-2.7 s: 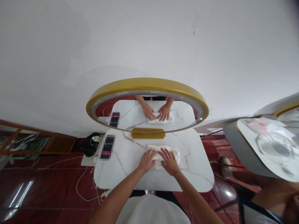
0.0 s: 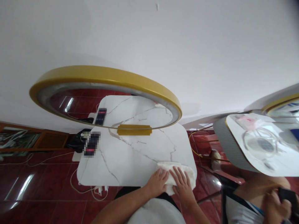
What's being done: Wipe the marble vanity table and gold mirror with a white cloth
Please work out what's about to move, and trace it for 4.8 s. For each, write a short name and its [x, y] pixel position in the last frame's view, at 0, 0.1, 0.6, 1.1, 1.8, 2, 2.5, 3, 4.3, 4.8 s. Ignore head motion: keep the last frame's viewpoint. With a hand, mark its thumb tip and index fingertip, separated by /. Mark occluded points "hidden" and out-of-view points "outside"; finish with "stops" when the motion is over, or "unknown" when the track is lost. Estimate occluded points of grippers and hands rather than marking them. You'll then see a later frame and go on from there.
white cloth: [176, 177] [178, 177] [178, 159] [175, 133] [159, 149] [148, 158] [133, 175] [128, 147] [144, 151] [146, 159]
left hand: [168, 186]/[169, 172] [170, 188]/[172, 174] [170, 164]/[172, 153] [167, 136]/[168, 129] [151, 156]/[153, 147] [139, 169]/[142, 157] [121, 185]/[127, 172] [117, 152]/[123, 144] [135, 155]/[139, 148] [136, 165]/[140, 156]
right hand: [176, 184]/[171, 170] [178, 186]/[173, 173] [177, 163]/[173, 152] [174, 136]/[170, 128] [161, 154]/[155, 143] [150, 166]/[145, 153] [135, 183]/[129, 169] unknown

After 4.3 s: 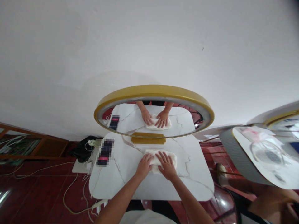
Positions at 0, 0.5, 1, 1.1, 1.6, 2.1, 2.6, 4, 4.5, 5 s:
white cloth: [160, 161] [163, 169] [162, 183] [157, 181] [125, 172] [122, 163] [121, 149] [127, 163] [141, 179] [122, 182]
left hand: [151, 165]/[154, 157] [153, 176]/[157, 166] [152, 194]/[155, 180] [147, 190]/[150, 178] [120, 166]/[126, 160] [123, 161]/[125, 152] [122, 148]/[125, 140] [127, 161]/[129, 153] [131, 185]/[133, 175] [113, 189]/[115, 179]
right hand: [161, 166]/[157, 155] [164, 176]/[160, 164] [163, 192]/[158, 177] [157, 190]/[153, 175] [127, 188]/[127, 170] [123, 179]/[124, 164] [119, 164]/[123, 152] [134, 177]/[130, 163] [142, 189]/[138, 177] [122, 194]/[119, 180]

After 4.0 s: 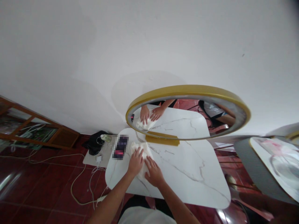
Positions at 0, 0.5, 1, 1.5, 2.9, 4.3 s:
white cloth: [142, 159] [155, 177] [138, 177] [169, 184] [172, 186] [187, 190]
left hand: [142, 157]/[144, 150] [146, 182]/[148, 172] [128, 182]/[130, 173] [158, 189]/[161, 180] [162, 196]/[164, 184] [177, 201]/[178, 188]
right hand: [149, 174]/[145, 160] [157, 187]/[152, 174] [138, 188]/[135, 175] [170, 195]/[165, 182] [176, 198]/[169, 184] [189, 202]/[183, 187]

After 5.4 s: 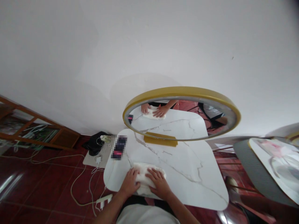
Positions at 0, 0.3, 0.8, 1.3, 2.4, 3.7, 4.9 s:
white cloth: [148, 177] [160, 178] [138, 161] [135, 147] [136, 152] [157, 157] [172, 158]
left hand: [138, 184]/[140, 174] [150, 182]/[153, 172] [134, 156]/[140, 150] [133, 144]/[138, 137] [134, 151]/[138, 143] [147, 160]/[148, 152] [164, 161]/[163, 154]
right hand: [152, 190]/[147, 176] [163, 190]/[159, 176] [140, 179]/[141, 160] [132, 160]/[137, 147] [136, 169]/[138, 154] [160, 162]/[155, 152] [177, 163]/[172, 152]

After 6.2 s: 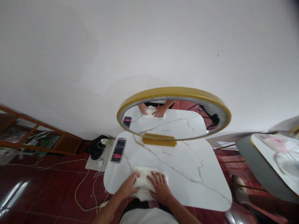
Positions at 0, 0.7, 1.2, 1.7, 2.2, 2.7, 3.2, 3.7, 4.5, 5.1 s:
white cloth: [149, 182] [155, 178] [159, 158] [161, 167] [160, 161] [152, 147] [165, 150] [157, 149] [148, 148] [149, 148]
left hand: [136, 189]/[140, 178] [142, 184]/[145, 173] [150, 163]/[151, 156] [150, 172]/[152, 164] [149, 167]/[152, 159] [143, 152]/[147, 141] [155, 158]/[160, 145] [147, 156]/[151, 144] [142, 145]/[147, 137] [142, 147]/[147, 138]
right hand: [152, 193]/[148, 177] [159, 190]/[154, 174] [165, 165]/[158, 153] [166, 176]/[160, 162] [168, 169]/[160, 158] [157, 152]/[151, 143] [173, 156]/[165, 146] [163, 156]/[156, 146] [153, 155]/[149, 144] [154, 156]/[149, 145]

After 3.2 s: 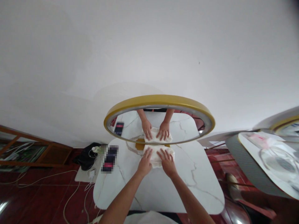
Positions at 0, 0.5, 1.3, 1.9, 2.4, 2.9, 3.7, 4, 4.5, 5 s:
white cloth: [158, 155] [150, 155] [141, 154] [142, 154] [150, 155] [160, 157] stops
left hand: [148, 164]/[152, 150] [140, 163]/[143, 150] [135, 152]/[139, 143] [135, 154]/[140, 144] [140, 161]/[143, 148] [150, 164]/[153, 150] [154, 165]/[151, 154] [157, 167]/[153, 156] [156, 170]/[154, 157] [150, 167]/[150, 154]
right hand: [166, 161]/[158, 151] [156, 161]/[149, 152] [146, 162]/[141, 150] [147, 162]/[142, 151] [156, 161]/[149, 153] [167, 163]/[160, 153] [163, 158]/[166, 148] [165, 155]/[166, 144] [166, 157]/[167, 147] [162, 158]/[166, 148]

